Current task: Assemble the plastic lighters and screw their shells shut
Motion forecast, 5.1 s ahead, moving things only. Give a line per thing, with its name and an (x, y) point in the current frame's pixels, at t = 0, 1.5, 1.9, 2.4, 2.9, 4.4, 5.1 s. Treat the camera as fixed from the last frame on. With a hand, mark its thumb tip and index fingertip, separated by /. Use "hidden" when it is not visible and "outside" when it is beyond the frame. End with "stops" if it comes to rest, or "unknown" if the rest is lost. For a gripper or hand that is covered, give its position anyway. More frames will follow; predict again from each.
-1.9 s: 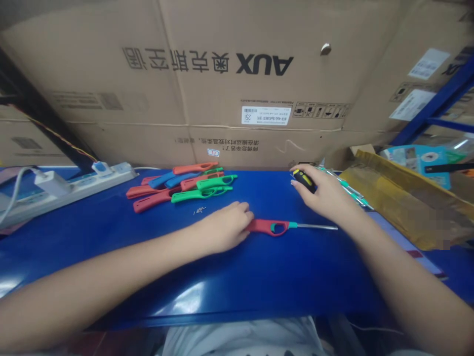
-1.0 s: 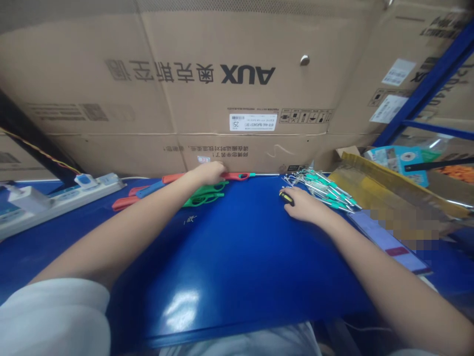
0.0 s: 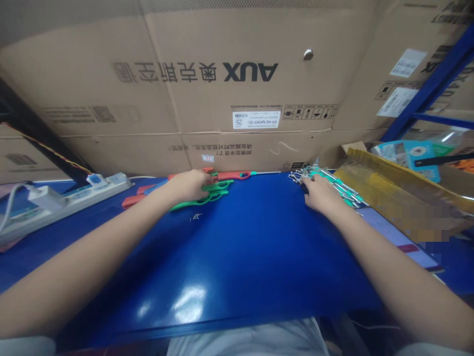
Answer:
green lighter shell cover half: (216, 185) (245, 219) (245, 222) (247, 223) (246, 221) (253, 218) (252, 218)
green lighter shell body half: (216, 188) (259, 205) (253, 248) (256, 250) (252, 241) (255, 238) (254, 236)
left hand: (207, 193)/(211, 187) (235, 224)/(238, 204) (240, 229)/(239, 206) (240, 249)/(248, 229) (237, 234)/(243, 230) (242, 251)/(248, 232) (237, 244)/(240, 236)
right hand: (306, 193)/(301, 183) (270, 202)/(273, 207) (265, 234)/(271, 232) (266, 234)/(265, 228) (267, 230)/(266, 229) (323, 189)/(318, 183) (314, 185)/(316, 183)

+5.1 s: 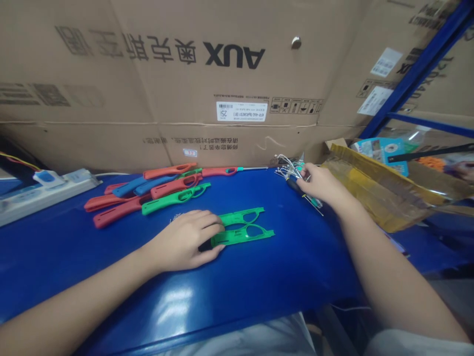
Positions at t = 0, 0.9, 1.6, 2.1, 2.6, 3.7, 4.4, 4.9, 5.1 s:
green lighter shell cover half: (238, 217) (229, 217) (227, 218) (230, 217) stops
green lighter shell body half: (241, 235) (231, 236) stops
metal nozzle tube with teal collar and wires: (307, 182) (277, 227) (275, 234) (274, 221) (275, 224) (275, 226) (280, 228) stops
left hand: (222, 245)/(226, 236) (213, 248)/(209, 239) (213, 245)/(208, 237) (215, 246)/(212, 234) (220, 223)/(220, 214) (222, 232)/(230, 229) (227, 237)/(235, 235) (225, 233)/(232, 232) (225, 233)/(231, 231)
right hand: (300, 181)/(302, 179) (252, 207)/(268, 232) (254, 214)/(257, 235) (255, 225)/(255, 227) (255, 231)/(253, 229) (259, 229)/(249, 231) (266, 236)/(261, 236) stops

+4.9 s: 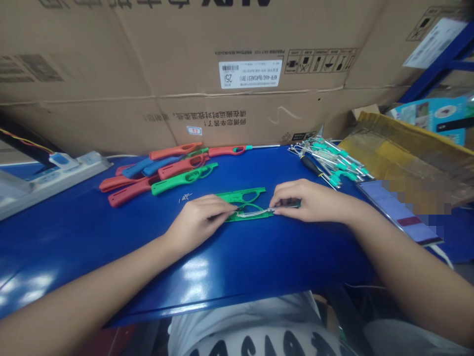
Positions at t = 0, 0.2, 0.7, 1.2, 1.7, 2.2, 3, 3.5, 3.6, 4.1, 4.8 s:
left hand: (233, 213)/(241, 212) (234, 213)/(240, 211) (235, 212)/(239, 210) (234, 221)/(241, 214) (231, 227)/(237, 216) (231, 226)/(236, 214) (233, 225)/(242, 214) (233, 224)/(243, 213) (233, 225)/(243, 213) (233, 224)/(243, 213) (235, 229)/(241, 211)
right hand: (276, 213)/(272, 213) (277, 214)/(271, 216) (277, 215)/(271, 216) (277, 214)/(271, 216) (277, 215)/(271, 216) (274, 215)/(270, 215) (271, 213)/(277, 218) (272, 211)/(275, 216) (271, 211)/(276, 217) (279, 214)/(276, 219) (261, 208)/(268, 214)

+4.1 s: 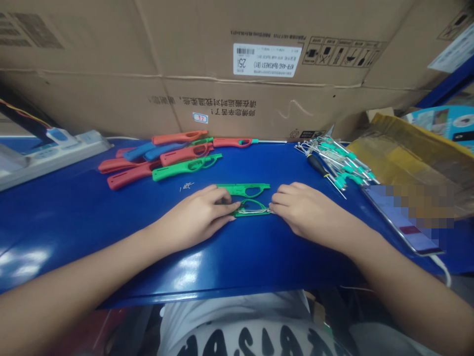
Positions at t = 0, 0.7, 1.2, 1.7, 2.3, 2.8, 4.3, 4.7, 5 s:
left hand: (234, 217)/(244, 206) (235, 222)/(243, 205) (243, 228)/(249, 211) (242, 226)/(249, 215) (239, 224)/(248, 219) stops
right hand: (281, 211)/(278, 216) (264, 203)/(270, 210) (254, 212)/(259, 216) (264, 218)/(264, 218) (267, 214)/(271, 213) (270, 216)/(268, 217) (265, 214)/(265, 218) stops

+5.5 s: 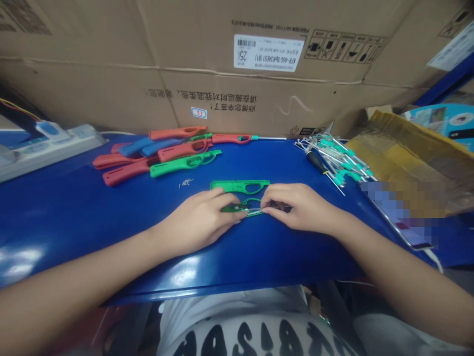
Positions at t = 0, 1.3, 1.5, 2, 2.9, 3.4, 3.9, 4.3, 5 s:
left hand: (238, 221)/(248, 216) (236, 218)/(247, 216) (234, 217)/(246, 215) (235, 216)/(246, 215) (235, 215)/(244, 214) (233, 215)/(239, 199) (235, 213)/(242, 201) (235, 211)/(241, 201) (238, 220)/(243, 197)
right hand: (265, 209)/(265, 211) (275, 203)/(268, 205) (281, 207)/(277, 206) (276, 206)/(278, 212) (272, 205)/(275, 208) (266, 205)/(268, 207) (260, 211)/(266, 210) (259, 211)/(264, 211) (262, 207)/(266, 207)

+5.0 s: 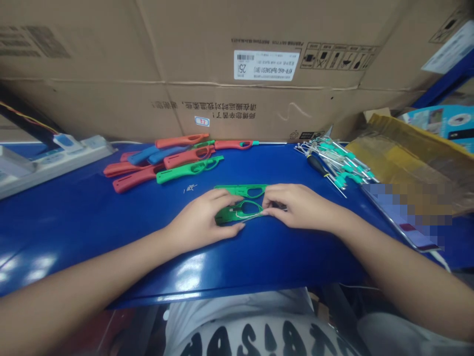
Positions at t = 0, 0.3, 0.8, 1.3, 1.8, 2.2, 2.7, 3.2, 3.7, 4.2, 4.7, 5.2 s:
small teal plastic trigger: hidden hidden hidden hidden hidden hidden hidden hidden hidden (348, 168) (329, 154) (272, 179)
left hand: (241, 223)/(245, 201) (237, 220)/(244, 200) (238, 217)/(246, 204) (240, 222)/(250, 209) (237, 218)/(246, 203) (238, 218)/(241, 208) (236, 209)/(239, 208) (234, 216)/(243, 203) stops
right hand: (264, 210)/(268, 211) (269, 206)/(272, 208) (256, 205)/(257, 205) (256, 204)/(259, 209) (262, 204)/(260, 203) (267, 207)/(270, 208) (264, 210)/(269, 211) (303, 173)/(301, 176) (352, 174)/(337, 165) (348, 177)/(340, 174) (331, 161)/(328, 156) (274, 181)/(274, 188)

